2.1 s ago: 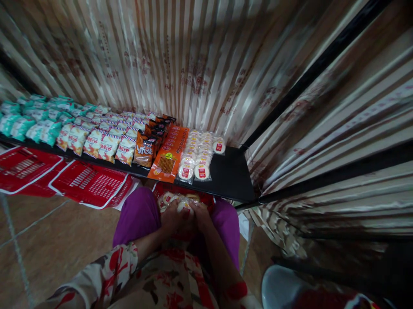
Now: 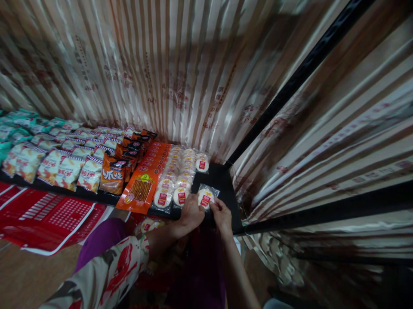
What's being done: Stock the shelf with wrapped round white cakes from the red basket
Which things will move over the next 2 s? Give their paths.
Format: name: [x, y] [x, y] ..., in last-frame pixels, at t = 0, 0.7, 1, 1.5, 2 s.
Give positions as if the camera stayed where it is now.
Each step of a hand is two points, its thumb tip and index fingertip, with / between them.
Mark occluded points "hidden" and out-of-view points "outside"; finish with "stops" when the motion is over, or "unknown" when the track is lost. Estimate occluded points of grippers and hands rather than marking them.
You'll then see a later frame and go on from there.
wrapped round white cake with red label: [206, 198] [206, 187] [206, 183] [205, 176] [204, 170]
left hand: [200, 207]/[199, 195] [204, 198]/[204, 191] [205, 192]/[204, 186] [207, 188]/[204, 176] unknown
right hand: [210, 201]/[211, 198] [211, 191]/[211, 188] [211, 186]/[211, 184] [210, 180]/[210, 178] [210, 174]/[209, 173]

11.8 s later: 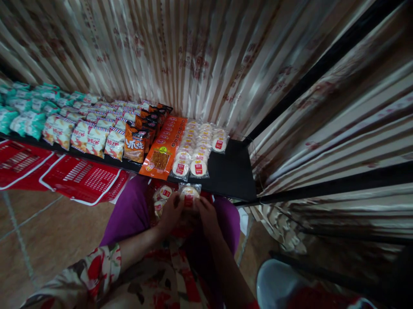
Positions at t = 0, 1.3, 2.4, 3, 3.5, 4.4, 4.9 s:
wrapped round white cake with red label: [189, 197] [216, 186] [225, 175] [224, 166] [222, 159] [220, 151] [219, 151]
left hand: [182, 201]/[183, 197] [207, 185]/[209, 183] [215, 180]/[221, 176] [220, 175]/[222, 167] [221, 173]/[227, 167] [221, 166]/[224, 161] [221, 166]/[225, 162]
right hand: [196, 199]/[193, 199] [226, 185]/[222, 181] [232, 177]/[232, 175] [231, 167]/[231, 166] [230, 160]/[230, 160] [227, 152]/[226, 152] [226, 151]/[226, 151]

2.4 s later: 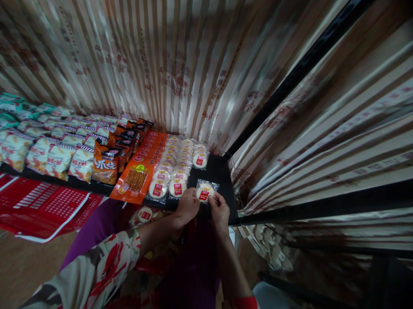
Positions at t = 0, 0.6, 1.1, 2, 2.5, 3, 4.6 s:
wrapped round white cake with red label: [205, 193] [204, 182] [203, 174] [200, 166] stops
left hand: [194, 199]/[200, 195] [199, 194]/[201, 184] [201, 191]/[206, 184] [201, 183]/[204, 178] [201, 183]/[204, 179] [202, 190]/[205, 182] unknown
right hand: [210, 196]/[212, 192] [210, 185]/[211, 183] [209, 176]/[210, 176] [206, 168]/[207, 167] [206, 167]/[206, 166] [208, 171]/[212, 168] [142, 241]/[140, 241]

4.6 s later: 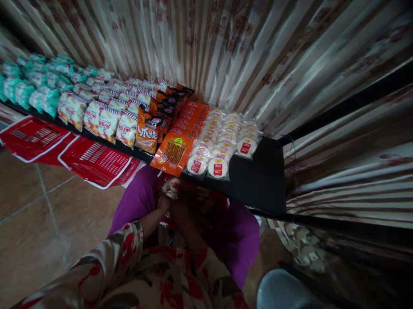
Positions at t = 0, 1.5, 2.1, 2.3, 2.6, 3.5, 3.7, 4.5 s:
wrapped round white cake with red label: hidden hidden [182, 209] [181, 208] [183, 207] [193, 219] [193, 226] [210, 199]
right hand: [174, 208]/[172, 207] [185, 213]/[190, 215] [188, 212]/[187, 212] [187, 211]/[185, 211] [189, 211]/[188, 211] [199, 209]/[198, 212] [195, 212]/[194, 213] [222, 205]/[218, 198]

